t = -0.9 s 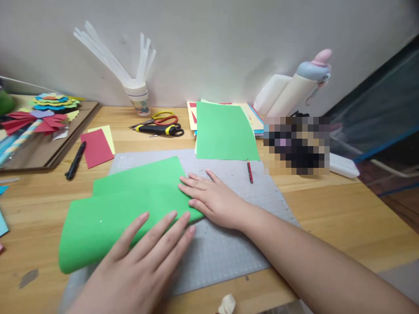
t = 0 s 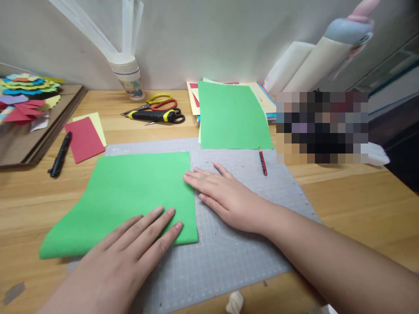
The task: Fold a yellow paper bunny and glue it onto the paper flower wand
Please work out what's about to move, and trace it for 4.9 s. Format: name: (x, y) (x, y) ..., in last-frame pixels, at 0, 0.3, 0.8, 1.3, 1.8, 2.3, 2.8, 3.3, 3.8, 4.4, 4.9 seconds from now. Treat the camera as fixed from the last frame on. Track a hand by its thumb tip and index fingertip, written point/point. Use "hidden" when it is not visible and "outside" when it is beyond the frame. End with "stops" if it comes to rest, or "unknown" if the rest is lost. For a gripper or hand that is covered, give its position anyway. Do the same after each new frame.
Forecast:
left hand: (131, 263)/(180, 233) (134, 259)/(180, 224) (161, 246)/(183, 215) (172, 244)/(183, 210) (159, 244)/(193, 225) (158, 244)/(193, 225) (161, 247)/(193, 226) (159, 248)/(193, 227) (146, 251)/(194, 232) stops
right hand: (200, 196)/(181, 179) (200, 197)/(181, 182) (199, 198)/(182, 184) (196, 194)/(181, 180) (201, 184)/(184, 171) (201, 185)/(185, 169) (205, 182)/(187, 155) (204, 182)/(184, 172) (204, 184)/(184, 175) (205, 185)/(185, 174) (204, 183)/(186, 167)

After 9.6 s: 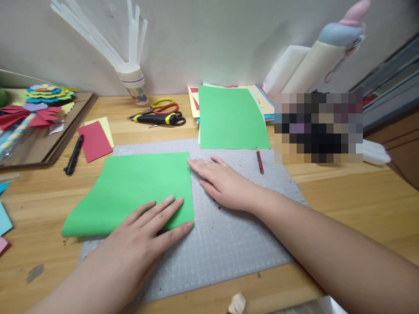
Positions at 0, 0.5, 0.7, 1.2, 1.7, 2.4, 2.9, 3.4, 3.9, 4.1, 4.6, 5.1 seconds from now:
left hand: (146, 242)/(192, 227) (147, 241)/(193, 225) (148, 241)/(193, 226) (158, 240)/(190, 227) (164, 251)/(198, 229) (186, 248)/(196, 235) (128, 262)/(146, 247) unknown
right hand: (203, 181)/(186, 162) (203, 181)/(185, 166) (203, 182)/(186, 174) (202, 182)/(185, 174) (201, 182)/(185, 174) (193, 181)/(183, 175) (195, 183)/(184, 175) unknown

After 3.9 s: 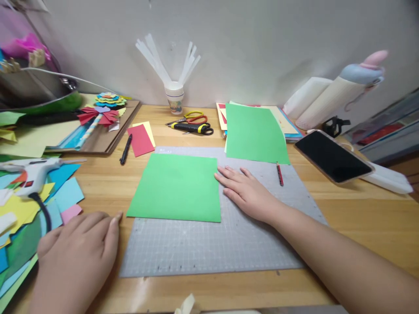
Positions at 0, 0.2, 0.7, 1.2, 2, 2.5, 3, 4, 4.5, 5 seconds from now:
green paper sheet: (178, 187) (179, 187) (180, 186) (179, 185) (199, 184) (196, 187) stops

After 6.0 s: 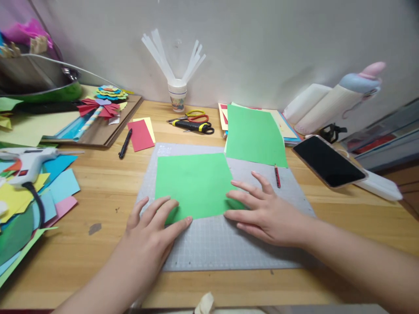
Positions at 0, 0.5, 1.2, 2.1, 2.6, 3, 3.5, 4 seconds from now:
green paper sheet: (194, 185) (195, 184) (195, 184) (195, 186) (197, 186) (194, 187) (200, 117) (184, 194)
left hand: (176, 228)/(191, 222) (177, 229)/(191, 223) (187, 227)/(205, 222) (113, 245)/(155, 231) (164, 196)/(165, 174) (184, 197)/(182, 174) (154, 129)/(153, 122) (204, 228)/(209, 240)
right hand: (238, 222)/(228, 219) (263, 216)/(251, 213) (244, 217)/(232, 215) (245, 217)/(232, 216) (243, 220)/(230, 213) (246, 217)/(235, 200) (297, 183)/(296, 169) (247, 227)/(234, 210)

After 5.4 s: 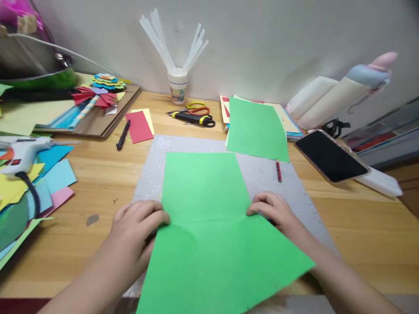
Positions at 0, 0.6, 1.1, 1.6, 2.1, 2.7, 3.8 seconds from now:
green paper sheet: (208, 222) (205, 187) (203, 183) (207, 183) (204, 182) (204, 185) (205, 186)
left hand: (160, 229)/(169, 226) (166, 207)/(157, 213) (211, 241)/(213, 215) (211, 237)/(211, 208) (210, 238)/(211, 209) (226, 239)/(227, 220) (187, 239)/(199, 224)
right hand: (254, 216)/(248, 216) (246, 202)/(258, 213) (247, 201)/(253, 205) (212, 259)/(200, 235) (244, 250)/(241, 230) (253, 246)/(254, 217) (230, 244)/(216, 228)

